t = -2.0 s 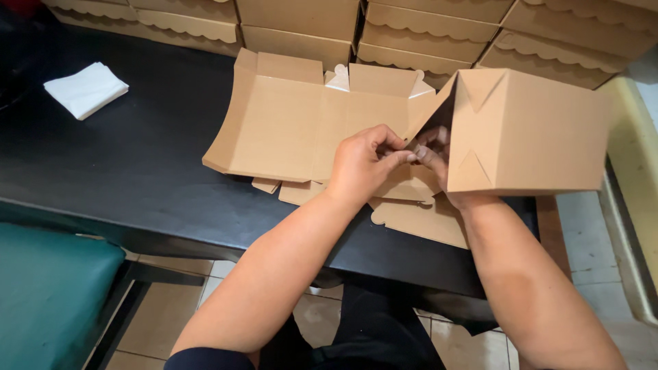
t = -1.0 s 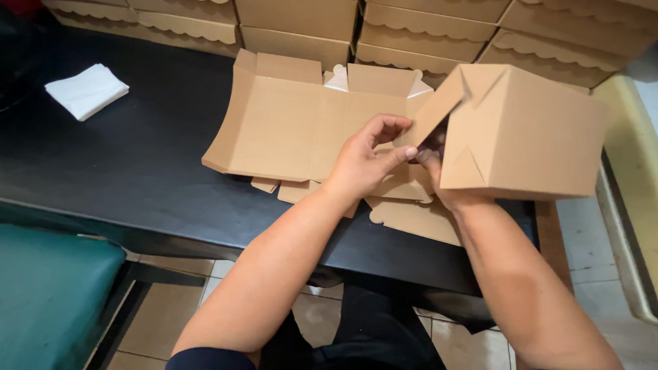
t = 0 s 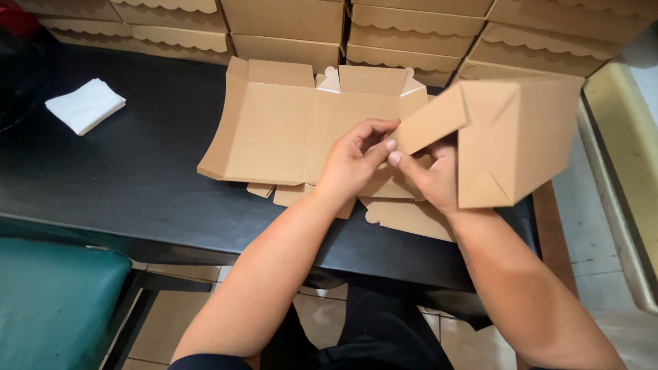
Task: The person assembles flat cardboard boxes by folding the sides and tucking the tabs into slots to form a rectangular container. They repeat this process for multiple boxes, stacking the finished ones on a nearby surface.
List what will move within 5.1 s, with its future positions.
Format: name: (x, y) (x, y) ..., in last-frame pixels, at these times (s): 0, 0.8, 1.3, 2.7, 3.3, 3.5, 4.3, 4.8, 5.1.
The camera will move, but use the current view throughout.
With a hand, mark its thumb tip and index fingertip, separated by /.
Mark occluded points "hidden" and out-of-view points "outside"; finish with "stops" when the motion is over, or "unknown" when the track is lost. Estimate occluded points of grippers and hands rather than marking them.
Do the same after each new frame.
folded brown cardboard box: (493, 136) (436, 104) (447, 121) (426, 117) (415, 127) (410, 129) (410, 129) (407, 116) (404, 136)
left hand: (395, 142)/(399, 123) (357, 124)/(292, 50) (362, 119)/(329, 57) (358, 105)/(363, 106) (364, 114)/(339, 97) (366, 116)/(339, 82) (354, 118)/(330, 78) (348, 101)/(320, 79) (341, 99)/(344, 96)
right hand: (399, 158)/(402, 139) (552, 128)/(533, 118) (565, 132)/(541, 128) (500, 98)/(534, 84) (465, 116)/(473, 82) (455, 121)/(473, 85) (457, 123)/(469, 90) (472, 113)/(474, 89) (467, 125)/(447, 109)

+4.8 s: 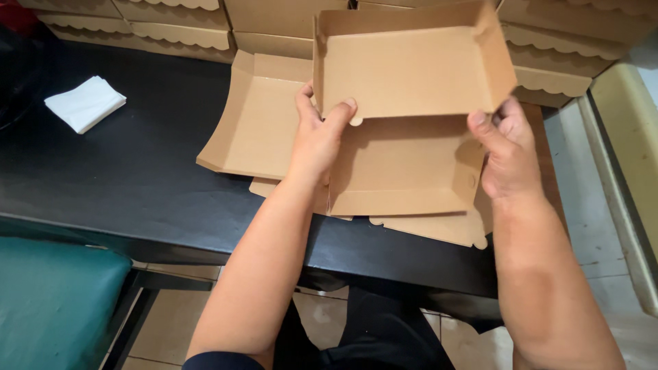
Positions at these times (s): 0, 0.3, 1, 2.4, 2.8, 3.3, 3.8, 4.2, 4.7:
folded brown cardboard box: (409, 116) (406, 135) (402, 140) (407, 132) (409, 132) (419, 132) (424, 119) (420, 135) (418, 151)
left hand: (350, 101)/(322, 80) (343, 99)/(346, 96) (341, 106)/(349, 109) (357, 132)/(350, 88) (350, 127)/(343, 87) (337, 97)/(339, 76) (329, 108)/(338, 78) (328, 126)/(338, 100) (348, 142)/(339, 111)
right hand: (474, 112)/(476, 89) (469, 124)/(449, 108) (461, 124)/(440, 109) (461, 121)/(443, 105) (465, 119)/(450, 99) (526, 97)/(505, 106) (500, 122)/(505, 98) (482, 140)/(483, 103) (480, 141)/(476, 120)

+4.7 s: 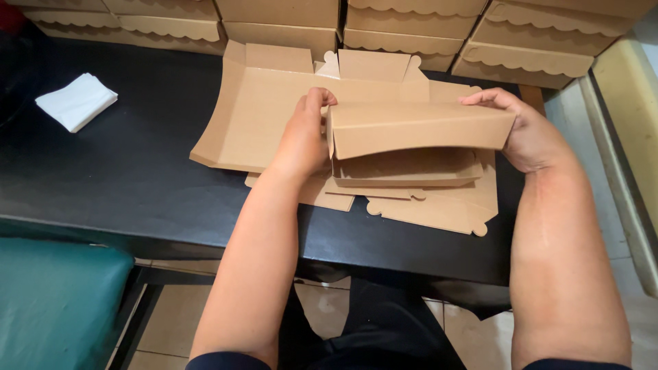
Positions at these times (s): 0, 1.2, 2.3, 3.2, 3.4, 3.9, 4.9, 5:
folded brown cardboard box: (413, 139) (401, 104) (410, 77) (391, 76) (393, 72) (400, 87) (393, 86) (387, 84)
left hand: (342, 131)/(332, 100) (354, 112)/(356, 90) (395, 133)/(374, 92) (412, 139)/(391, 100) (410, 139)/(395, 84) (412, 146)/(412, 125) (408, 149)/(418, 131) (409, 150)/(417, 130)
right hand: (477, 127)/(472, 105) (436, 169)/(432, 95) (435, 140)/(446, 87) (425, 177)/(436, 84) (418, 181)/(437, 80) (405, 158)/(434, 93) (429, 149)/(440, 99) (426, 150)/(435, 100)

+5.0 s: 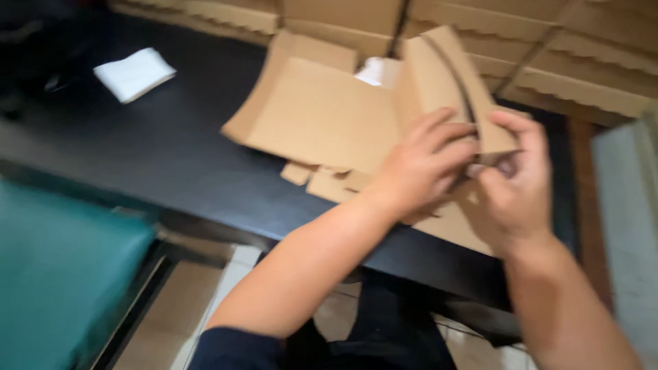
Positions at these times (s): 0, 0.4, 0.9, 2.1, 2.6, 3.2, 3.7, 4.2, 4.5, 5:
folded brown cardboard box: (450, 98) (452, 98) (444, 97) (452, 136) (475, 124) (480, 97) (455, 89) (495, 97) (516, 107) outside
left hand: (461, 165)/(475, 147) (459, 171)/(470, 140) (454, 179)/(470, 125) (416, 135)/(398, 80) (412, 122)/(398, 65) (423, 142)/(403, 76) (412, 108)/(382, 51) (436, 107)/(418, 86) (425, 101)/(424, 95) (421, 98)/(434, 102)
right hand: (479, 169)/(498, 120) (479, 161)/(502, 116) (435, 161)/(451, 122) (539, 154)/(550, 122) (530, 160)/(568, 111) (551, 125)/(573, 94) (557, 119)/(565, 105) (529, 148)/(528, 123) (540, 184)/(583, 128) outside

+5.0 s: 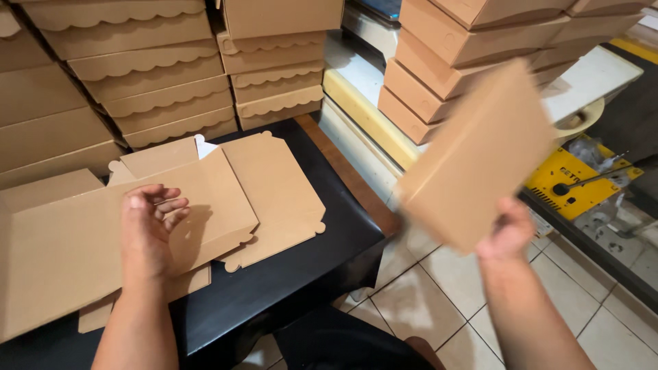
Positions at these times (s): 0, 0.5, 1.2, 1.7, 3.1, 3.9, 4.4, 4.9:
folded brown cardboard box: (478, 154) (492, 155) (485, 151) (485, 147) outside outside outside hidden
left hand: (135, 198)/(157, 190) (162, 200)/(174, 192) (172, 200)/(181, 193) (172, 201)/(181, 193) (182, 198)/(189, 192) (182, 200)/(189, 196) (183, 202)/(190, 197) (161, 202)/(169, 196)
right hand: (504, 200)/(487, 168) (525, 171)/(512, 166) (519, 164)/(504, 160) (520, 162)/(501, 159) outside outside outside (303, 188)/(302, 179)

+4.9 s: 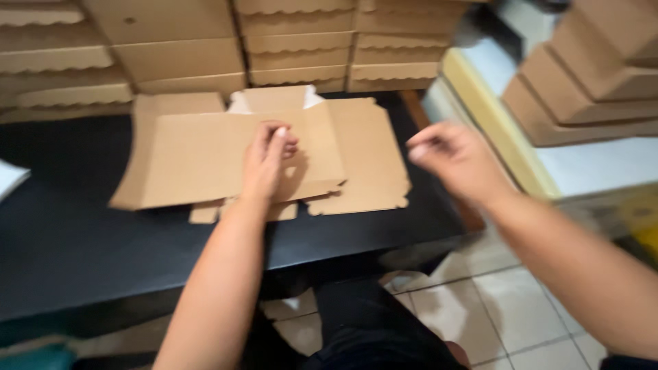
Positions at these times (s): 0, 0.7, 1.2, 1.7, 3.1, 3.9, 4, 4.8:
flat brown cardboard box blank: (228, 152) (228, 152) (225, 155) (225, 143) (245, 159) (241, 172) (253, 192) (300, 145)
left hand: (281, 133)/(287, 130) (275, 135)/(278, 130) (243, 89)/(244, 90) (286, 127)/(272, 112) (152, 92)/(199, 86) (158, 137)/(198, 147) (207, 138)/(226, 145) (185, 113)/(233, 78)
right hand: (415, 154)/(415, 146) (302, 206)/(295, 186) (300, 173)/(303, 180) (306, 153)/(303, 153) (346, 162)/(342, 163) (339, 150)/(338, 143) (343, 148)/(343, 142) (348, 111)/(347, 114)

